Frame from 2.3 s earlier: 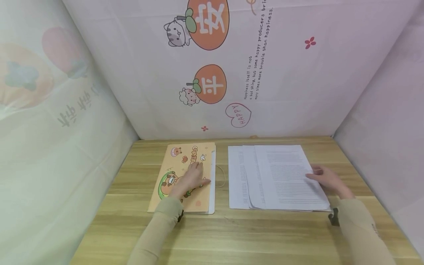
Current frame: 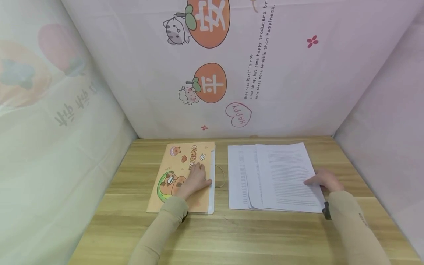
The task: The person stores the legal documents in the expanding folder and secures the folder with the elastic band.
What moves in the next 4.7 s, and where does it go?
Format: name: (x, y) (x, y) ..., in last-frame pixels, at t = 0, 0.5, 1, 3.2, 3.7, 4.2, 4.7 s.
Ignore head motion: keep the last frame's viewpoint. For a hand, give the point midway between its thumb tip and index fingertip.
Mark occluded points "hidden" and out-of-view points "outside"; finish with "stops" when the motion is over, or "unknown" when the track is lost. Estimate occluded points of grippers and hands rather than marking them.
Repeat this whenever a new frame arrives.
set of printed white documents: (286, 177) (287, 177) (288, 177) (287, 171) (285, 168) (278, 166) (266, 163)
left hand: (211, 173) (211, 171) (211, 168) (204, 161) (202, 161) stops
right hand: (313, 182) (313, 181) (322, 178) (321, 177) (319, 175) (309, 173) (298, 168)

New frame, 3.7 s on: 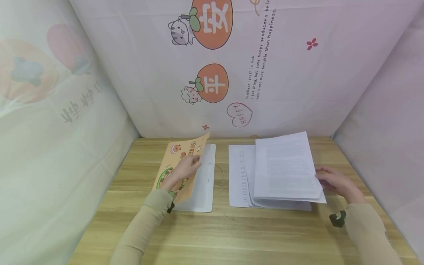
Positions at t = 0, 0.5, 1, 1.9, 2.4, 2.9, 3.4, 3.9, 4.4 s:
set of printed white documents: (285, 167) (278, 165) (266, 162) (245, 160) (236, 159) (228, 161) (223, 164) (218, 165) (217, 164)
right hand: (318, 174) (308, 172) (298, 167) (276, 162) (267, 162) (259, 163) (253, 165) (248, 166) (247, 164)

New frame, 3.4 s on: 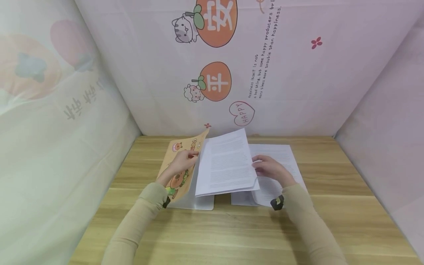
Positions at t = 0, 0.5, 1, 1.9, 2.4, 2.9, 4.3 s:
set of printed white documents: (225, 163) (220, 164) (219, 162) (212, 164) (209, 165) (206, 165) (203, 165)
right hand: (256, 165) (250, 165) (249, 163) (240, 164) (235, 163) (230, 163) (216, 164)

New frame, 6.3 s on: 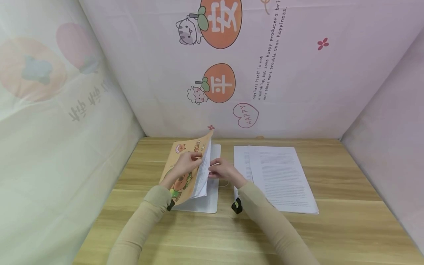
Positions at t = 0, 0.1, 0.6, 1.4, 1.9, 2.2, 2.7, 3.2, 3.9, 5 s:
right hand: (213, 167) (212, 168) (210, 169) (224, 167) (243, 168) (254, 169) (269, 171) (284, 172) (301, 175) (305, 179)

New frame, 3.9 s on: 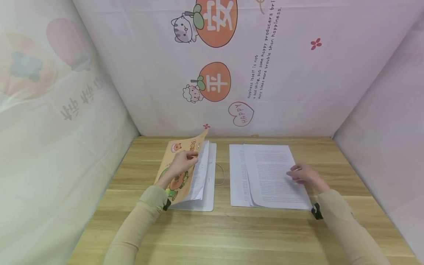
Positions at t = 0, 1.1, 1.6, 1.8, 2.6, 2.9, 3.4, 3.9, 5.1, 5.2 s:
right hand: (295, 172) (299, 176) (299, 179) (299, 178) (299, 177) (298, 176) (298, 177) (298, 177) (303, 170) (303, 169)

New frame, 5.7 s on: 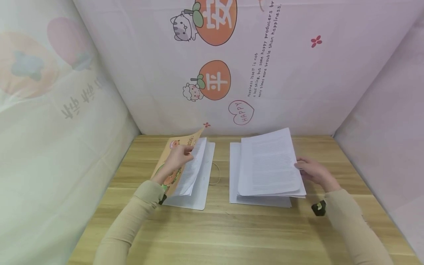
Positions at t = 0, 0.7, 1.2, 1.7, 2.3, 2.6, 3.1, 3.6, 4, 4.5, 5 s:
set of printed white documents: (268, 164) (252, 164) (240, 162) (234, 162) (233, 161) (233, 158) (233, 158) (231, 163) (228, 165) (223, 164) (223, 164)
right hand: (298, 163) (280, 163) (268, 162) (263, 162) (262, 160) (262, 158) (263, 158) (261, 164) (256, 164) (251, 163) (250, 164)

